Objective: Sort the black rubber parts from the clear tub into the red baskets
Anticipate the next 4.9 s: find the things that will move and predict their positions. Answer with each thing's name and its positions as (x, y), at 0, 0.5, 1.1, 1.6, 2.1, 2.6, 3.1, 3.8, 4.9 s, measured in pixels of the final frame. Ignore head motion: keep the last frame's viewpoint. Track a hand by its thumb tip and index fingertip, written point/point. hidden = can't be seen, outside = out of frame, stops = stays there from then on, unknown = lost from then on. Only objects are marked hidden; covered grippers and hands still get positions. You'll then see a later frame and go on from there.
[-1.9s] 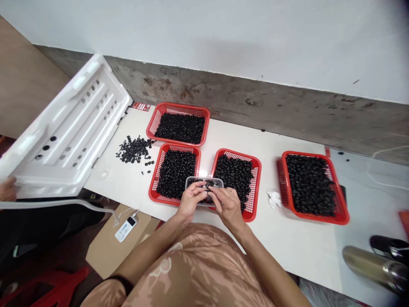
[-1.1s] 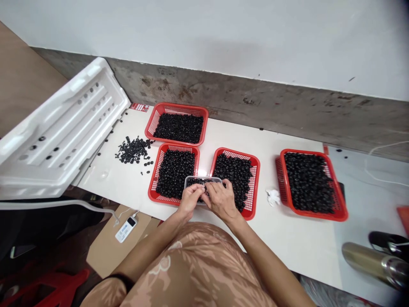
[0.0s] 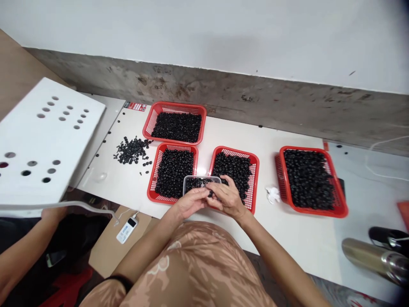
small bunch of black rubber parts: hidden hidden hidden hidden hidden hidden hidden (194, 189) (206, 189)
left hand: (209, 192)/(212, 190) (212, 196)/(215, 198) (211, 197)/(214, 204) (201, 186)/(204, 184) (205, 192)/(207, 192) (205, 191)/(205, 192) (202, 185)/(202, 185) (194, 188)/(195, 186) (203, 193)/(204, 188)
right hand: (208, 196)/(205, 187) (209, 200)/(205, 189) (209, 200)/(206, 189) (223, 179)/(223, 172) (223, 182)/(221, 182) (214, 185)/(212, 186) (210, 191)/(208, 193) (201, 192)/(200, 193) (210, 189)/(205, 188)

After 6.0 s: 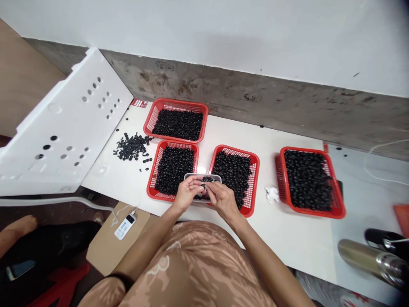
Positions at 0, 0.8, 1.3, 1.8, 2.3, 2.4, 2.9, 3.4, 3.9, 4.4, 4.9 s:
small bunch of black rubber parts: (204, 186) (195, 185) (204, 185) (205, 187) (205, 183) (205, 183) (205, 183) (205, 186) (206, 198) hidden hidden
left hand: (205, 188)/(203, 178) (195, 185)/(195, 183) (205, 186)/(206, 186) (205, 187)/(207, 187) (206, 190)/(205, 178) (207, 189)/(205, 178) (207, 188)/(203, 179) (207, 188)/(210, 189) (207, 201)/(208, 207) (199, 190)/(201, 189) (204, 188)/(204, 185)
right hand: (207, 188)/(202, 184) (201, 190)/(203, 191) (207, 189)/(203, 186) (210, 189)/(203, 185) (211, 188)/(206, 184) (210, 188)/(205, 183) (207, 191)/(204, 182) (204, 191)/(203, 183) (204, 205)/(200, 199) (231, 179)/(234, 171) (216, 186)/(214, 187)

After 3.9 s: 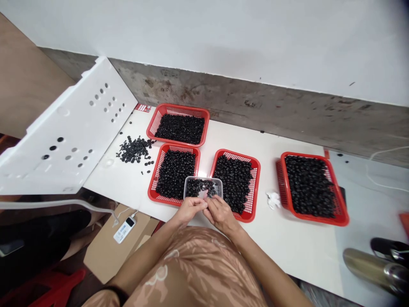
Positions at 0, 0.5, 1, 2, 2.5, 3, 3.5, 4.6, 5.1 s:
small bunch of black rubber parts: hidden hidden hidden (194, 193) (194, 194) (194, 192) (206, 193) (203, 195) (198, 197)
left hand: (208, 204)/(209, 209) (200, 193)/(202, 193) (205, 192)/(205, 189) (194, 194)/(195, 193) (194, 195)/(196, 194) (195, 194)/(196, 193) (207, 195)/(207, 196) (204, 203)/(201, 191) (198, 198)/(198, 195)
right hand: (205, 208)/(201, 202) (232, 182)/(234, 175) (217, 190)/(214, 190) (210, 185)/(208, 186) (211, 185)/(210, 182) (207, 188)/(206, 189) (209, 197)/(205, 194) (208, 209)/(200, 200) (209, 184)/(208, 185)

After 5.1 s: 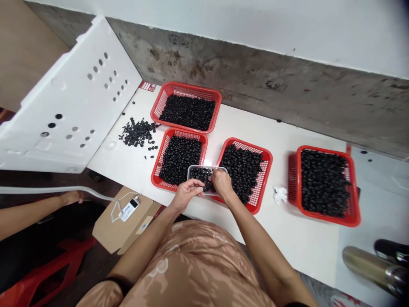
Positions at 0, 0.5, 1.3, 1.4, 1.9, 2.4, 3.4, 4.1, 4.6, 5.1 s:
small bunch of black rubber parts: (203, 187) (204, 183) (208, 184) (207, 186) (209, 186) (207, 188) (209, 197) hidden hidden hidden
left hand: (203, 188)/(204, 185) (204, 184)/(204, 183) (208, 188)/(211, 185) (208, 189)/(209, 187) (208, 193)/(208, 182) (209, 194)/(205, 179) (210, 200)/(213, 201) (219, 176)/(222, 175) (215, 182)/(219, 182) (207, 189)/(211, 191)
right hand: (215, 173)/(213, 174) (212, 174)/(210, 174) (211, 188)/(205, 185) (212, 189)/(205, 185) (216, 189)/(208, 186) (209, 197)/(205, 186) (208, 203)/(205, 195) (251, 183)/(257, 176) (242, 187)/(241, 184) (228, 182)/(225, 180)

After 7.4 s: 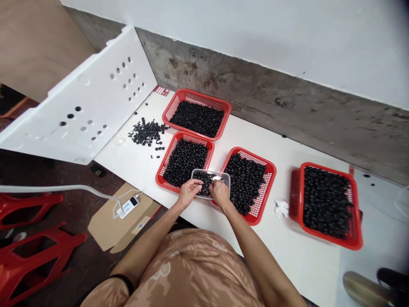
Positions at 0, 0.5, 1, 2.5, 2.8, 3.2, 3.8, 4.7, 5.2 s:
small bunch of black rubber parts: (201, 184) (202, 185) (210, 186) (211, 188) (212, 189) (213, 188) (211, 189) (212, 191) (215, 189)
left hand: (202, 186)/(203, 184) (202, 186)/(203, 184) (209, 186)/(209, 187) (210, 186)/(211, 192) (209, 188)/(212, 194) (210, 191)/(214, 188) (209, 188)/(210, 193) (209, 192)/(210, 198) (214, 184)/(212, 191)
right hand: (212, 185)/(213, 185) (213, 184)/(213, 185) (211, 187)/(211, 187) (215, 190)/(211, 190) (214, 189)/(212, 196) (214, 187)/(213, 195) (213, 190)/(211, 194) (214, 194)/(211, 195) (220, 190)/(217, 191)

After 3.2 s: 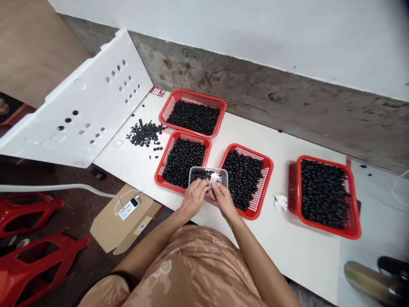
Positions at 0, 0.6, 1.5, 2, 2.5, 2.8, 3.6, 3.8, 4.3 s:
small bunch of black rubber parts: (210, 184) (208, 185) (210, 187) (212, 185) (210, 187) (209, 187) (206, 188) (203, 191) (200, 193)
left hand: (207, 187)/(211, 184) (206, 184)/(207, 189) (207, 188)/(208, 195) (212, 180)/(210, 187) (208, 187)/(209, 184) (209, 187)/(210, 183) (209, 193)/(206, 183) (204, 192)/(202, 189) (200, 193)/(201, 192)
right hand: (211, 183)/(211, 191) (210, 185)/(208, 190) (211, 190)/(208, 191) (218, 186)/(215, 187) (216, 189)/(212, 189) (214, 190)/(209, 189) (212, 199)/(205, 189) (209, 198)/(204, 189) (213, 184)/(211, 186)

